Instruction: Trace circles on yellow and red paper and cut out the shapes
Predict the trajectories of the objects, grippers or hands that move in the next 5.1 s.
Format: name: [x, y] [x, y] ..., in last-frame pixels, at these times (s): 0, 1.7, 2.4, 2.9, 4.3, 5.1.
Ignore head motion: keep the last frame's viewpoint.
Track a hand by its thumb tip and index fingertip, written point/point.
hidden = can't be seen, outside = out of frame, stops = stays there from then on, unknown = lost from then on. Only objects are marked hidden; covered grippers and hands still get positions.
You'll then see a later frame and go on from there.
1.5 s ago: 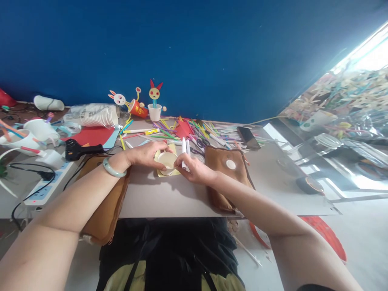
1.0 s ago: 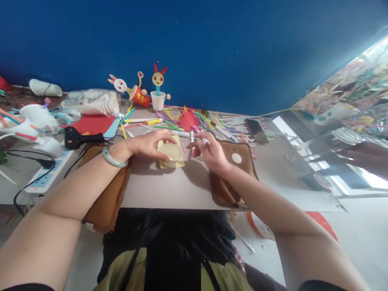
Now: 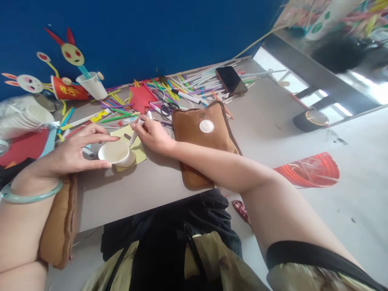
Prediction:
white marker pen: [137, 132] hidden [98, 189] [102, 173] [107, 175] [110, 114]
left hand: [111, 157]/[118, 139] [113, 161]/[119, 139] [114, 165]/[122, 141] [117, 162]/[124, 140] [115, 163]/[123, 142] [114, 164]/[121, 142]

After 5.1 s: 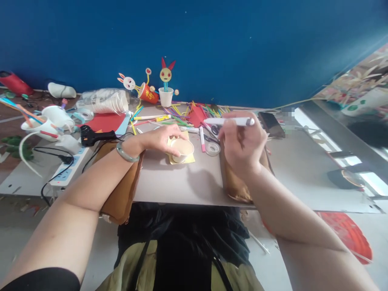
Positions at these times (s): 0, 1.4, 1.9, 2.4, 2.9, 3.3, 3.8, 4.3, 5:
white paper cup: [181, 150] [182, 149] [181, 149] [183, 149] [172, 122] [179, 134] [181, 145] [183, 148] [183, 149]
white marker pen: [229, 122] [194, 136] [202, 129] [196, 133] stops
left hand: [180, 156]/[186, 142] [176, 152]/[190, 139] [179, 153]/[185, 139] [182, 153]/[188, 137] [175, 125]/[170, 112] [181, 134]/[180, 123] [181, 150]/[184, 136] [183, 155]/[186, 138] [183, 159]/[186, 143]
right hand: [226, 120]/[219, 117] [188, 132]/[194, 145] [201, 127]/[196, 127] [193, 144]/[186, 140] stops

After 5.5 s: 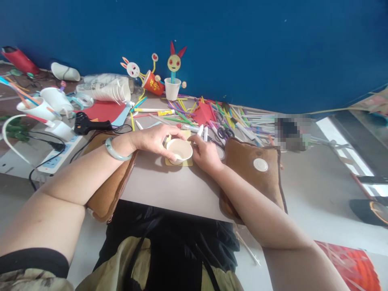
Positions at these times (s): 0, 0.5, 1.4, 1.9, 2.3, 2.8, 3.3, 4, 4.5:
white paper cup: [179, 150] [174, 151] [168, 151] [168, 152] [170, 151] [172, 151] [172, 119] [156, 107] [155, 105]
white marker pen: [199, 133] [212, 130] hidden hidden hidden [195, 132] [203, 137] [192, 141] [190, 140]
left hand: [177, 161]/[186, 144] [176, 161]/[185, 142] [179, 159]/[186, 143] [178, 159]/[184, 144] [178, 159]/[185, 144] [176, 161]/[186, 142] [169, 117]/[170, 106] [160, 116]/[153, 96] [159, 114]/[154, 93]
right hand: [193, 146]/[188, 141] [211, 124]/[213, 114] unknown

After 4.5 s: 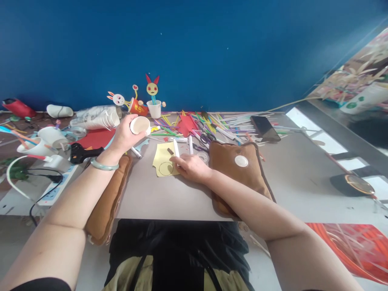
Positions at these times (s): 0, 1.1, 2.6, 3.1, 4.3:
white paper cup: [140, 126] [130, 127] [135, 131] stops
white marker pen: [176, 150] [188, 140] [185, 145] [181, 145] [183, 142]
clear tape roll: [203, 158] hidden [181, 168] [180, 170] [180, 166]
small dark pen cap: [170, 151] [170, 151] [170, 151] [170, 151] [156, 156]
left hand: [145, 133]/[138, 117] [148, 137]/[152, 132] [162, 176]/[167, 172] [166, 162]/[169, 160] [165, 159]/[166, 159]
right hand: [178, 165]/[172, 162] [183, 155]/[179, 151] [185, 174]/[184, 160] [183, 177]/[181, 161] [184, 172]/[181, 160]

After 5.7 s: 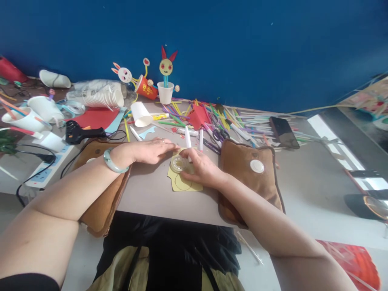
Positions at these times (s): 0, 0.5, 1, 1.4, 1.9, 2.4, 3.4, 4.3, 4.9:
white marker pen: [188, 138] [189, 139] [189, 140] [188, 141] [197, 138] [204, 153] [197, 162] [191, 165] [192, 161]
left hand: [165, 154]/[179, 150] [163, 154]/[179, 150] [166, 154]/[179, 151] [166, 155]/[178, 152] [165, 160]/[179, 153] [173, 170]/[178, 158] [173, 171]/[178, 161] [176, 169]/[176, 162] [176, 170]/[175, 162]
right hand: [184, 172]/[182, 159] [185, 171]/[185, 158] [183, 169]/[185, 158] [183, 170]/[184, 159] [189, 159]/[188, 150] [201, 153]/[196, 150] [193, 161]/[194, 163] [187, 163]/[187, 164] [185, 160]/[187, 163]

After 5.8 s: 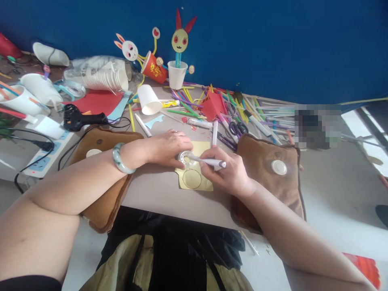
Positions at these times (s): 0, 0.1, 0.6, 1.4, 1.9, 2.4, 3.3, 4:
white marker pen: [209, 162] [207, 162] [204, 165] [199, 162] [194, 155] [190, 144] [221, 141] [207, 147]
clear tape roll: [186, 158] [186, 158] [187, 159] [187, 159] [186, 158] [188, 158] [186, 158] [186, 147]
left hand: [184, 165]/[185, 155] [184, 165]/[185, 155] [184, 164]/[185, 156] [184, 165]/[185, 155] [185, 166]/[191, 153] [184, 167]/[182, 157] [185, 167]/[187, 154] [189, 157]/[192, 141]
right hand: [202, 161]/[202, 162] [200, 161]/[200, 162] [196, 162]/[195, 162] [195, 158]/[196, 162] [190, 154]/[191, 155] [188, 147]/[194, 155] [219, 135]/[224, 141] [212, 137]/[217, 146]

